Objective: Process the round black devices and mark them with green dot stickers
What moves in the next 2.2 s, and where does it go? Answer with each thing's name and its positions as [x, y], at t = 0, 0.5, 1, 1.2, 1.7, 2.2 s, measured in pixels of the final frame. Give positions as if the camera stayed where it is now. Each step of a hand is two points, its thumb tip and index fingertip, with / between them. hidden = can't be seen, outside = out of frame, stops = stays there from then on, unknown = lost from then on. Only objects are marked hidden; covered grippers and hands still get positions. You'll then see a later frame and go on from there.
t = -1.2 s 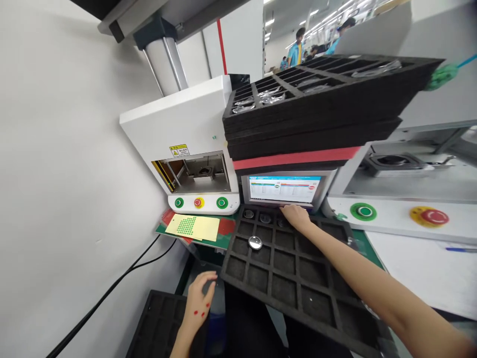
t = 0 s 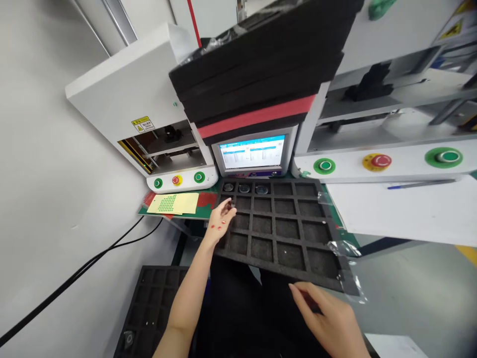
round black device: [230, 207] [261, 288] [273, 301] [277, 305] [279, 308] [236, 261]
left hand: [236, 208]/[236, 202] [263, 286]/[270, 284] [271, 299]/[277, 291] [275, 302]/[280, 295] [277, 303]/[284, 298] [247, 258]/[250, 258]
right hand: [293, 286]/[291, 291] [272, 283]/[268, 282] [279, 292]/[279, 294] [279, 294]/[284, 299] [285, 296]/[286, 302] [324, 285]/[324, 290]

